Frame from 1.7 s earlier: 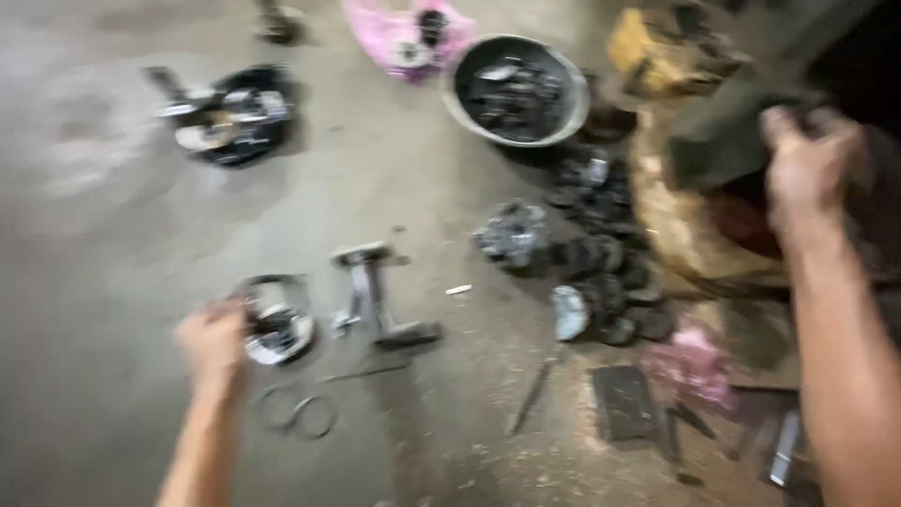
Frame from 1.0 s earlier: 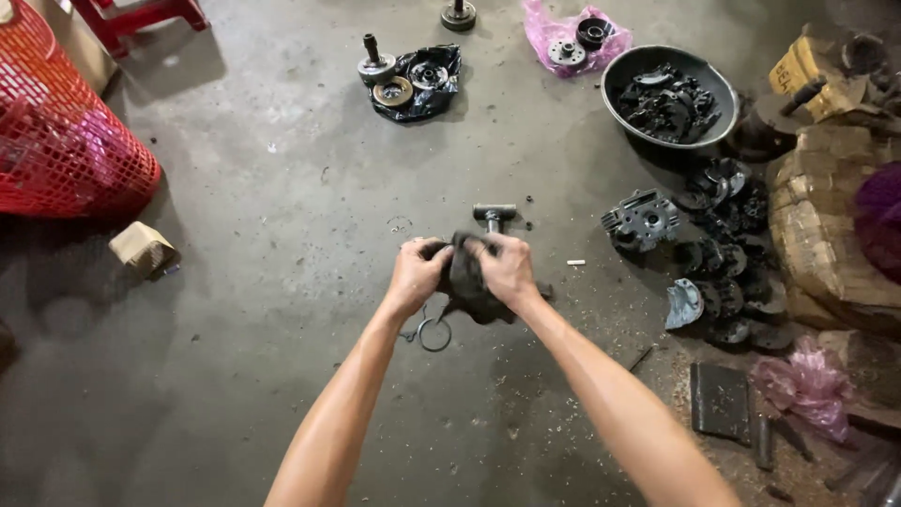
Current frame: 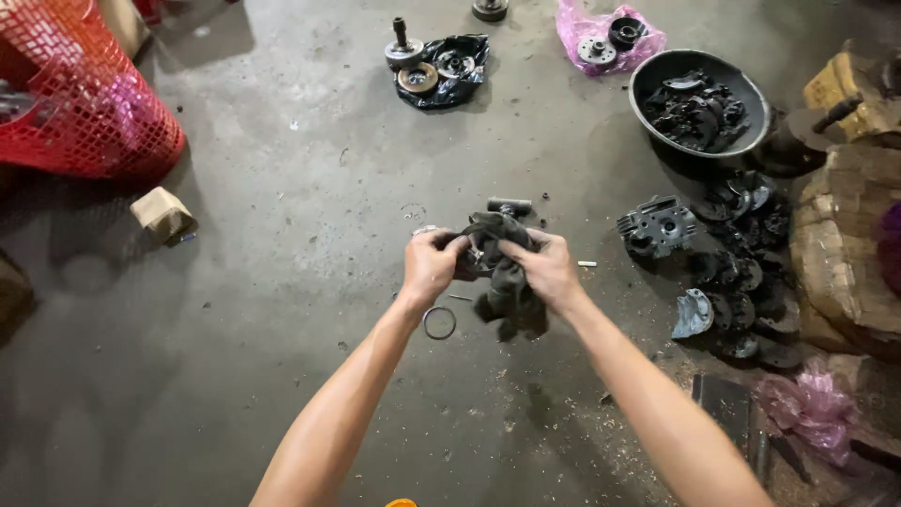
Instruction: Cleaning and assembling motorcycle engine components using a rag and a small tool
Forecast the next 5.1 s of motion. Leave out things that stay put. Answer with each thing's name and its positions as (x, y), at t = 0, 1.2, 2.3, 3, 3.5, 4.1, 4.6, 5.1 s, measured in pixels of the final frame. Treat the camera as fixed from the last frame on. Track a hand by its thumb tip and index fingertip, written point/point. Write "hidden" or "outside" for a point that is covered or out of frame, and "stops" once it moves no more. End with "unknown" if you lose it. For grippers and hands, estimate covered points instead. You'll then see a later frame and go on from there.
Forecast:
dark grey rag: (508, 279) (535, 272) (532, 270) (505, 293) (500, 282) (528, 303) (518, 286) (530, 296)
metal ring plate with three tabs: (466, 253) (460, 248) (495, 258) (480, 252) (481, 235) (492, 284) (495, 259) (499, 273)
left hand: (472, 245)/(470, 245) (449, 248)/(447, 249) (491, 256)/(492, 252) (467, 244)/(468, 242) (466, 232)/(468, 232) (478, 272)/(477, 273) (479, 243)/(476, 245) (490, 268)/(488, 269)
right hand: (493, 246)/(501, 248) (523, 231)/(521, 232) (533, 213)/(523, 233) (495, 248)/(500, 256) (501, 237)/(501, 245) (497, 265)/(510, 281) (524, 220)/(519, 250) (499, 247)/(513, 271)

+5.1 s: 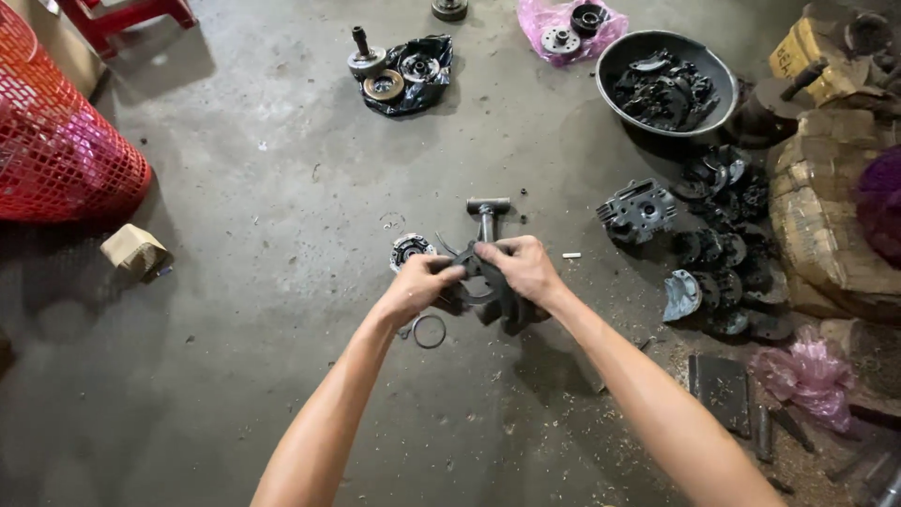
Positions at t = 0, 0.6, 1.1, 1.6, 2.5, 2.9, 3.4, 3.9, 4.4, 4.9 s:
dark grey rag: (508, 299) (497, 292) (512, 301) (482, 313) (514, 309) (477, 297) (499, 302) (499, 288) (512, 280) (501, 288)
metal ring plate with three tabs: (476, 277) (483, 261) (481, 285) (458, 280) (472, 290) (465, 269) (461, 252) (453, 254) (348, 347) (346, 338)
left hand: (467, 273)/(466, 274) (469, 260)/(467, 263) (463, 279)/(461, 271) (456, 274)/(450, 267) (463, 275)/(459, 270) (446, 256)/(441, 251) (450, 259)/(443, 251) (443, 254)/(439, 252) (341, 330)/(342, 330) (419, 336)/(420, 326)
right hand: (472, 252)/(490, 275) (510, 225)/(504, 250) (471, 259)/(485, 277) (474, 257)/(479, 276) (472, 257)/(488, 281) (468, 257)/(477, 266) (492, 236)/(485, 252) (473, 248)/(470, 242) (497, 230)/(499, 229) (481, 246)/(484, 238)

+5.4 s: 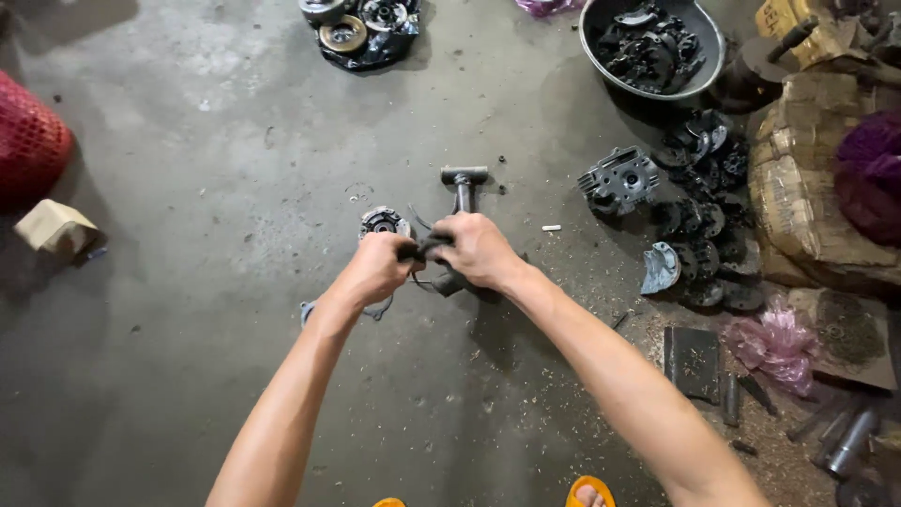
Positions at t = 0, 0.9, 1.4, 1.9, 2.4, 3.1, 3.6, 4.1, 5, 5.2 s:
dark grey rag: (459, 276) (455, 272) (455, 268) (467, 270) (492, 256) (482, 266) (466, 246) (469, 239) (484, 276) (477, 269)
plain thin metal ring: (429, 269) (425, 230) (439, 230) (419, 216) (437, 235) (317, 329) (301, 344) stops
metal ring plate with three tabs: (377, 304) (377, 304) (377, 304) (377, 304) (377, 304) (377, 304) (374, 292) (376, 275) (443, 250) (451, 243)
left hand: (411, 269)/(416, 264) (417, 233)/(408, 211) (426, 221)/(420, 217) (425, 216)/(413, 198) (432, 223)/(431, 220) (316, 318)/(316, 311) (363, 289)/(361, 284) (374, 275)/(375, 274) (438, 234)/(443, 231) (433, 232)/(435, 229)
right hand: (433, 255)/(434, 243) (433, 227)/(441, 225) (432, 198)/(437, 194) (438, 214)/(449, 218) (453, 216)/(460, 216) (446, 210)/(455, 207) (462, 177)/(466, 179) (456, 207)/(456, 195) (453, 203)/(460, 217) (453, 204)/(457, 206)

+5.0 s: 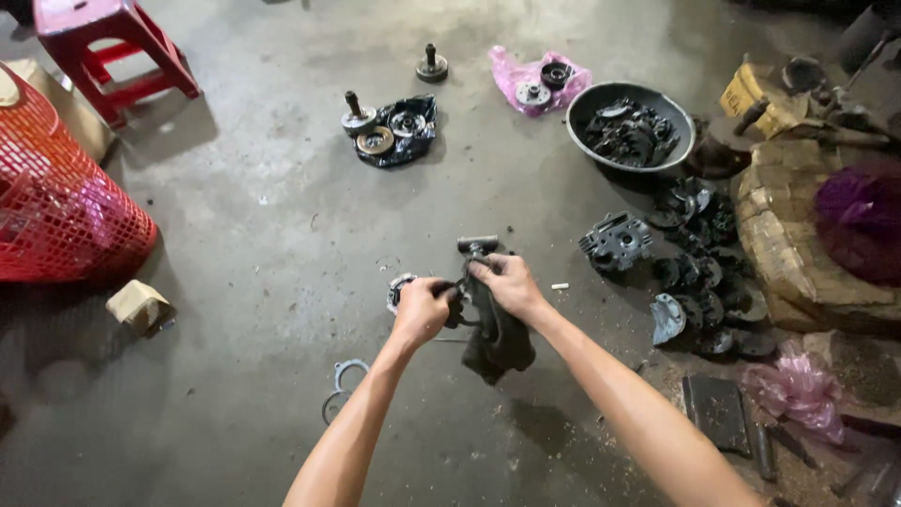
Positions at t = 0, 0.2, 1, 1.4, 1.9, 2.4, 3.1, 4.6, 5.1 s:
dark grey rag: (496, 332) (490, 327) (482, 328) (475, 319) (499, 323) (482, 331) (505, 320) (495, 310) (483, 314)
metal ring plate with three tabs: (458, 301) (464, 295) (457, 269) (439, 241) (425, 289) (422, 317) (446, 297) (440, 286) (437, 271)
left hand: (455, 297)/(459, 295) (451, 295)/(453, 293) (435, 273)/(438, 274) (425, 259)/(429, 259) (441, 282)/(442, 264) (441, 305)/(438, 301) (445, 303)/(446, 307) (450, 294)/(451, 288) (445, 286)/(442, 281)
right hand: (467, 270)/(473, 282) (467, 271)/(471, 273) (468, 270)/(470, 280) (492, 251)/(482, 268) (457, 286)/(473, 293) (462, 298)/(467, 298) (467, 293)/(476, 290) (455, 275)/(475, 281) (479, 264)/(473, 264)

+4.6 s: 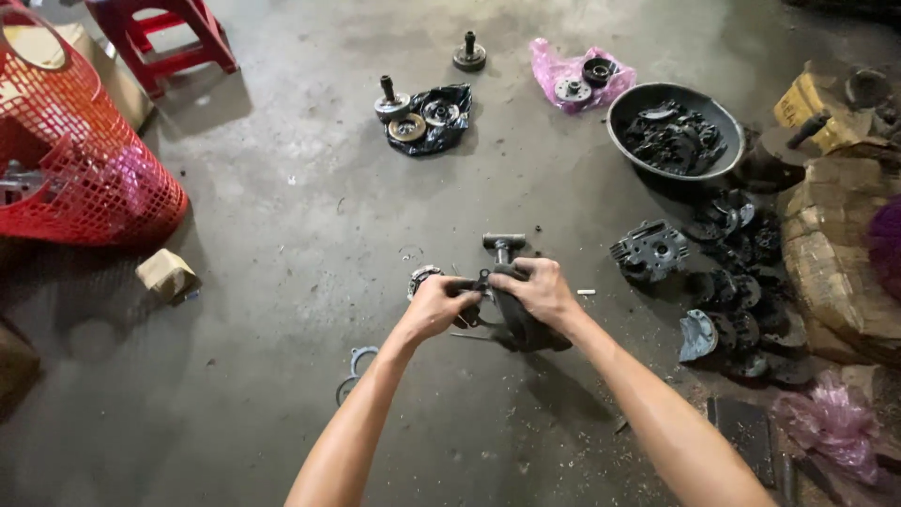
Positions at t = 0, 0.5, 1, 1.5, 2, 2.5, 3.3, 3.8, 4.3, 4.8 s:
dark grey rag: (524, 318) (511, 321) (516, 332) (514, 334) (508, 345) (530, 323) (524, 280) (520, 285) hidden hidden
metal ring plate with three tabs: (483, 297) (484, 279) (488, 309) (489, 281) (490, 298) (484, 280) (449, 298) (509, 244) (474, 297) (463, 320)
left hand: (478, 299)/(478, 292) (474, 290)/(470, 284) (480, 305)/(478, 304) (479, 283)/(477, 286) (482, 290)/(483, 293) (475, 283)/(472, 276) (437, 289)/(440, 294) (504, 242)/(509, 249) (459, 293)/(458, 292) (451, 310)/(456, 309)
right hand: (486, 279)/(505, 288) (510, 270)/(504, 270) (485, 282)/(510, 303) (495, 268)/(497, 270) (494, 262)/(503, 286) (494, 270)/(501, 280) (543, 225)/(532, 240) (527, 302)/(534, 274) outside (666, 287)/(674, 266)

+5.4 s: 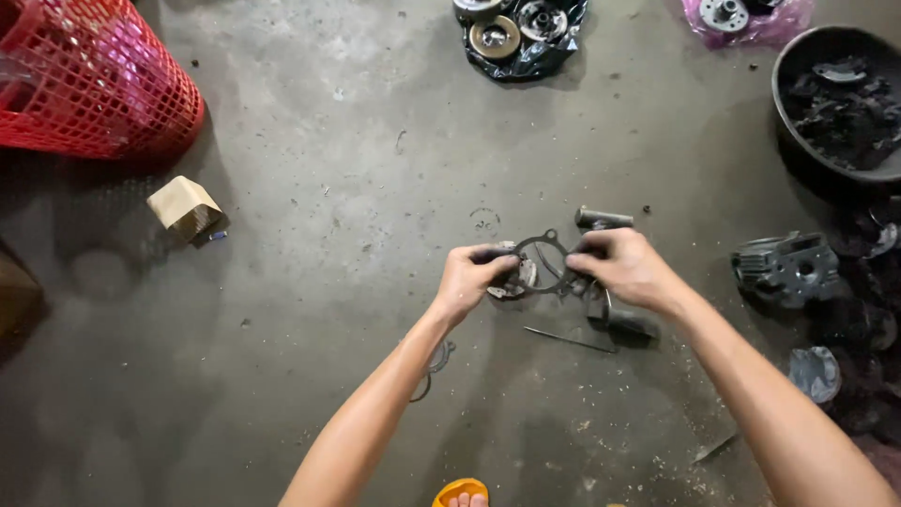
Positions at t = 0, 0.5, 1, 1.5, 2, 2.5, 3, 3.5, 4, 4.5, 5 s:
metal ring plate with three tabs: (438, 355) (438, 355) (442, 331) (526, 296) (516, 261) (511, 298) (514, 299) (512, 299) (512, 294) (505, 296) (505, 296)
plain thin metal ring: (418, 386) (418, 386) (418, 386) (418, 386) (418, 386) (418, 386) (418, 386) (418, 386) (418, 386) (418, 386) (406, 368)
metal ring plate with three tabs: (542, 265) (438, 268) stops
round centrifugal clutch assembly: (510, 273) (510, 273) (510, 273) (510, 273) (514, 260) (509, 299) (514, 299) (512, 300) (512, 294) (505, 299) (505, 299)
left hand: (515, 262)/(510, 253) (410, 333)/(397, 326) (428, 331)/(413, 321) (514, 317)/(507, 308) (493, 262)/(484, 247) (494, 317)/(486, 287) (496, 317)/(491, 292) (493, 302)/(487, 297) (494, 295)/(486, 294) (445, 283)/(439, 280) (400, 354)/(397, 345)
right hand: (569, 270)/(570, 268) (462, 285)/(475, 290) (454, 338)/(462, 312) (545, 282)/(543, 280) (535, 269)/(535, 270) (538, 302)/(539, 303) (537, 295)/(537, 300) (533, 298)/(536, 304) (524, 298)/(537, 293) (532, 308)/(540, 300) (508, 342)/(508, 334)

